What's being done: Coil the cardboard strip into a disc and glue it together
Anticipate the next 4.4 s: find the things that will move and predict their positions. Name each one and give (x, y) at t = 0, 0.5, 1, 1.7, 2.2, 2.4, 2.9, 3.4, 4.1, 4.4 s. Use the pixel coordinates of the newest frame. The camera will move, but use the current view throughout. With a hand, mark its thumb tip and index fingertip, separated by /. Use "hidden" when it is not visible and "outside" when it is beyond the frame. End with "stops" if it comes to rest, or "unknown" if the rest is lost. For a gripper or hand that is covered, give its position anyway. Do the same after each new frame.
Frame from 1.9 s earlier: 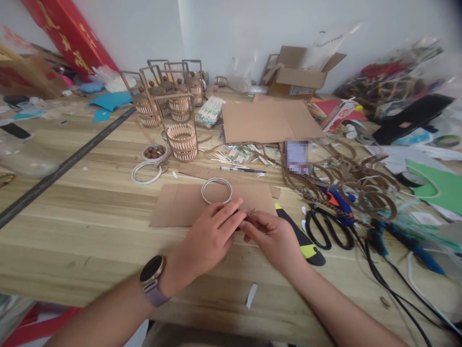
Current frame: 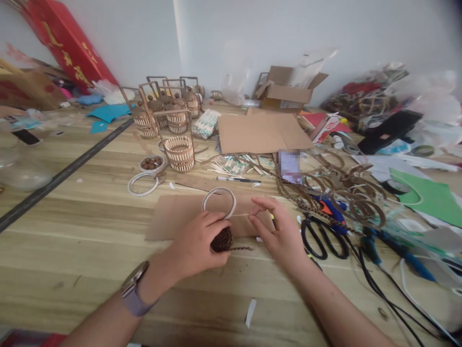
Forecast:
coiled cardboard disc: (222, 240) (224, 244) (224, 245) (223, 225) (229, 233) (229, 234) (227, 227) stops
thin white tape roll: (219, 203) (219, 207) (221, 206) (195, 198) stops
short piece of white tape: hidden (239, 213) (279, 206) (246, 206) (245, 211) (245, 214) (244, 219) (239, 224) (239, 221) (238, 220)
left hand: (223, 249)/(232, 227) (224, 249)/(231, 233) (222, 248)/(233, 230) (230, 237)/(232, 213) (234, 246)/(243, 222) (245, 253)/(244, 221) (236, 241)/(238, 211) stops
right hand: (252, 214)/(250, 202) (247, 214)/(237, 213) (265, 204)/(261, 207) (246, 245)/(250, 206) (239, 228)/(252, 197) (239, 231)/(252, 200) (250, 220)/(247, 218) (240, 227)/(241, 222) stops

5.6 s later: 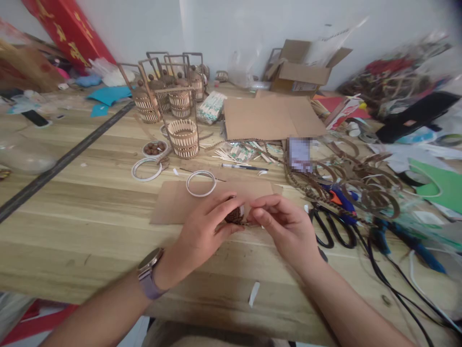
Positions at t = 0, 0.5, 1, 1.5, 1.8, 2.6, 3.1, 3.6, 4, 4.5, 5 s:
short piece of white tape: (242, 209) (242, 208) (241, 212) (241, 211) (241, 211) (240, 207) (239, 205) (240, 210) (244, 219) (291, 188) hidden
left hand: (238, 221)/(247, 202) (234, 218)/(245, 202) (233, 219)/(244, 203) (236, 221)/(245, 204) (235, 219)/(245, 202) (236, 222)/(245, 205) (232, 217)/(240, 193) (230, 219)/(239, 201) stops
right hand: (253, 208)/(250, 209) (250, 214)/(242, 216) (249, 213)/(243, 217) (249, 212)/(242, 215) (250, 212)/(242, 215) (246, 212)/(242, 217) (247, 215)/(241, 217) (245, 216)/(243, 222) (250, 217)/(249, 224) (297, 190)/(299, 190) (300, 182)/(295, 184)

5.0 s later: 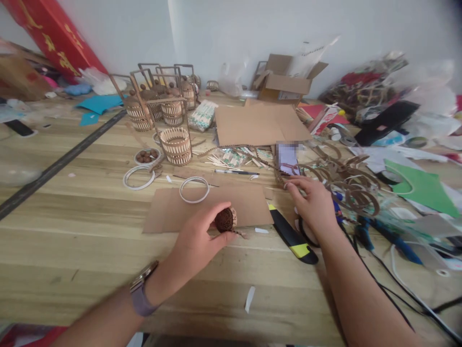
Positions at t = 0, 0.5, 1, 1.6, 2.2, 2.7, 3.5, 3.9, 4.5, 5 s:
coiled cardboard disc: (226, 220) (224, 218) (225, 216) (230, 224) (230, 230) (231, 227) (216, 210) (220, 212) (229, 230) (226, 220)
long corrugated cardboard strip: hidden hidden hidden hidden hidden hidden (261, 201) (267, 206) (292, 212) (303, 212)
left hand: (230, 231)/(231, 206) (236, 228)/(230, 203) (234, 227)/(229, 203) (234, 232)/(240, 209) (237, 240)/(242, 216) (237, 238)/(240, 215) (216, 217)/(221, 196) (214, 211)/(225, 198) (218, 225)/(239, 212) (223, 215)/(234, 207)
right hand: (289, 185)/(285, 188) (270, 197)/(268, 198) (243, 228)/(243, 229) (244, 223)/(244, 227) (236, 226)/(252, 227) (297, 178)/(295, 180) (280, 199)/(275, 206) (280, 197)/(274, 189) (246, 214)/(234, 203) (262, 209)/(256, 206)

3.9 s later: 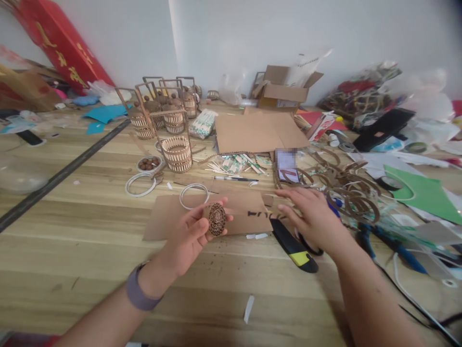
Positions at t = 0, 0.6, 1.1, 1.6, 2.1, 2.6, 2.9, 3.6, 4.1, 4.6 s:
coiled cardboard disc: (217, 219) (225, 237) (223, 227) (226, 232) (227, 234) (227, 240) (228, 240) (226, 233) (221, 235) (229, 230)
long corrugated cardboard strip: (266, 213) (288, 219) (299, 219) (291, 234) (289, 233) (286, 231) (294, 245) (294, 242) (279, 223) (266, 214)
left hand: (211, 218)/(223, 205) (215, 232)/(236, 219) (220, 222)/(232, 214) (227, 229)/(238, 225) (229, 229)/(240, 226) (233, 233)/(238, 228) (228, 234)/(236, 230) (226, 227)/(233, 213) (235, 240)/(235, 216) (226, 230)/(231, 206)
right hand: (278, 204)/(272, 195) (243, 221)/(232, 210) (259, 216)/(253, 213) (244, 232)/(235, 226) (238, 235)/(231, 232) (235, 239)/(229, 236) (235, 241)/(228, 234) (242, 239)/(233, 233) (237, 246)/(227, 234) (248, 234)/(233, 224)

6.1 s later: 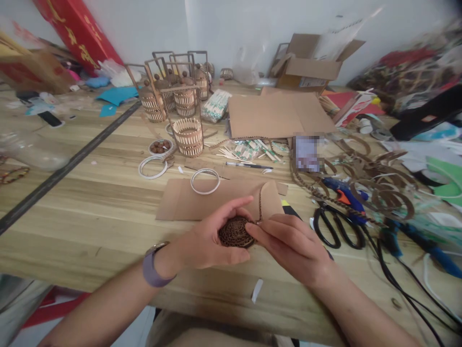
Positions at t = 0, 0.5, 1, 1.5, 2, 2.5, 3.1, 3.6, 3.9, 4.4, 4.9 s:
coiled cardboard disc: (236, 232) (233, 206) (239, 215) (215, 193) (213, 197) (230, 235) (230, 230) (234, 232) (236, 233) (230, 211) (238, 217)
thin white tape roll: (205, 180) (205, 180) (205, 180) (205, 180) (221, 190) (236, 198) (233, 193) (235, 194) (238, 194) (221, 190) (221, 190)
long corrugated cardboard strip: (265, 185) (274, 163) (319, 252) (294, 210) (295, 209) (285, 291) (305, 283) (301, 283) (293, 287) (277, 278) (286, 278)
longer piece of white tape: hidden hidden hidden hidden hidden hidden hidden hidden (250, 206) (268, 197) (254, 210)
left hand: (253, 259)/(254, 200) (252, 220)/(243, 191) (252, 233)/(250, 197) (228, 204)/(227, 181) (224, 211)/(226, 186) (235, 254)/(247, 228) (234, 244)/(247, 222) (239, 244)/(250, 224) (241, 248)/(253, 223) (239, 228)/(243, 202) (247, 232)/(250, 209)
right hand: (257, 234)/(248, 228) (259, 223)/(253, 215) (252, 219)/(247, 217) (245, 201)/(241, 197) (217, 191)/(213, 189) (265, 200)/(260, 178) (257, 203)/(257, 203) (258, 203)/(254, 204) (258, 203)/(255, 205) (271, 198)/(266, 195) (255, 216)/(251, 207)

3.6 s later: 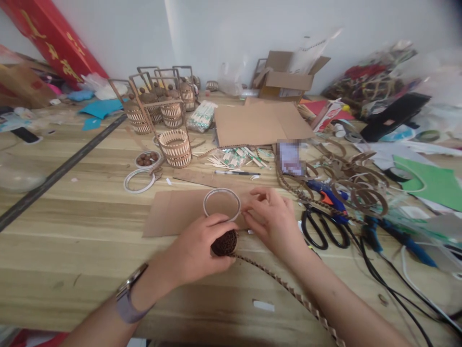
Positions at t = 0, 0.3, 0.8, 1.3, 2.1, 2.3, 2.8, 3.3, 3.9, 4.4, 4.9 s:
coiled cardboard disc: (224, 243) (226, 244) (219, 222) (227, 228) (229, 231) (229, 230) (229, 232) (231, 238) (232, 239) (232, 235) (227, 226)
thin white tape roll: (222, 205) (224, 206) (207, 203) stops
long corrugated cardboard strip: (292, 291) (285, 296) (269, 289) (276, 289) (282, 291) (281, 290) (274, 293) (267, 299) (268, 297) (271, 297) (269, 292)
longer piece of white tape: hidden (239, 215) (254, 206) (241, 220) (240, 221) (239, 221) (239, 219) (238, 222) (240, 227) (241, 230) (233, 221)
left hand: (230, 256)/(240, 233) (232, 261)/(242, 232) (229, 239)/(232, 212) (236, 243)/(238, 219) (236, 244)/(240, 223) (236, 243)/(240, 223) (230, 241)/(239, 225) (231, 241)/(245, 231) (228, 242)/(242, 232) (234, 241)/(241, 220) (230, 237)/(232, 212)
right hand: (246, 211)/(243, 212) (247, 211)/(244, 214) (257, 207)/(253, 203) (242, 226)/(238, 217) (238, 226)/(235, 214) (239, 223)/(237, 218) (235, 226)/(237, 218) (233, 235)/(237, 222) (236, 237)/(233, 220) (239, 236)/(238, 229) (237, 232)/(235, 215)

